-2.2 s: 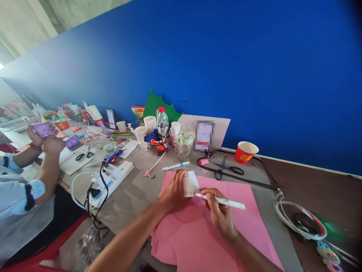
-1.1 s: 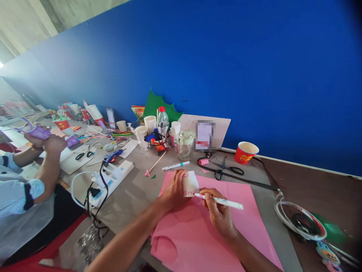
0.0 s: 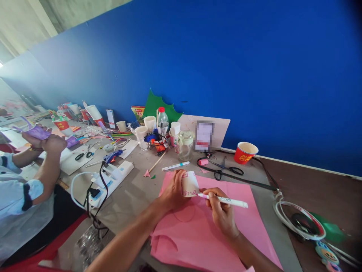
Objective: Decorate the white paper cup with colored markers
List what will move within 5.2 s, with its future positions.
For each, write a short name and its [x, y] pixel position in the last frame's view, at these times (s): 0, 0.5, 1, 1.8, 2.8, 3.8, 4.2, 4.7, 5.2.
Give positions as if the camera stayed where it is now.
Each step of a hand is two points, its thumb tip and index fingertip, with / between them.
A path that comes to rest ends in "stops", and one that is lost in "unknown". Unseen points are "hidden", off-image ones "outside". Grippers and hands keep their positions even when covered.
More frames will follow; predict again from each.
white marker with pink tip: [223, 199] [221, 200] [221, 200] [220, 200] [221, 199] [225, 195] [218, 201] [211, 199] [207, 201]
left hand: [190, 189]/[187, 173] [189, 189]/[187, 173] [190, 189]/[187, 173] [190, 189]/[189, 173] [191, 190]/[189, 173] [191, 190]/[187, 172] [190, 190]/[182, 169] [192, 195]/[183, 170] [192, 196]/[185, 168]
right hand: [210, 191]/[203, 196] [209, 192]/[201, 197] [209, 191]/[202, 196] [209, 191]/[201, 198] [209, 192]/[201, 197] [215, 187]/[207, 190] [211, 187]/[208, 181] [206, 192]/[201, 188] [205, 196]/[195, 191]

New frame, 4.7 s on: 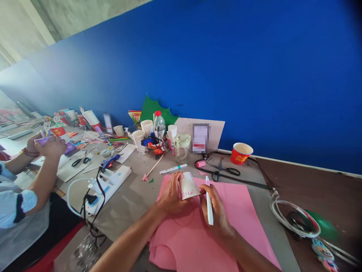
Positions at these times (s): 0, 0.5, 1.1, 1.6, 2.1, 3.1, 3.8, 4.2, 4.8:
white marker with pink tip: [209, 201] [205, 203] [218, 203] stops
right hand: [203, 194]/[198, 190] [203, 199]/[192, 193] [208, 195]/[203, 183] [206, 197]/[199, 195] stops

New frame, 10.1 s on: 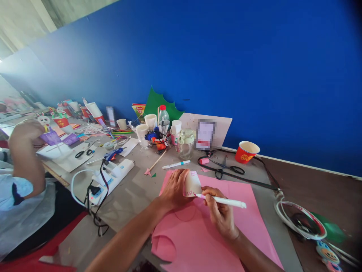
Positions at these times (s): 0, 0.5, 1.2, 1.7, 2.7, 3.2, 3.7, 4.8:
white marker with pink tip: [221, 200] [224, 197] stops
right hand: [209, 194]/[202, 196] [212, 190]/[205, 192] [211, 190]/[205, 193] [212, 190]/[205, 193] [211, 191]/[205, 194] [214, 188]/[207, 191] [213, 187]/[207, 191] [211, 189]/[205, 192]

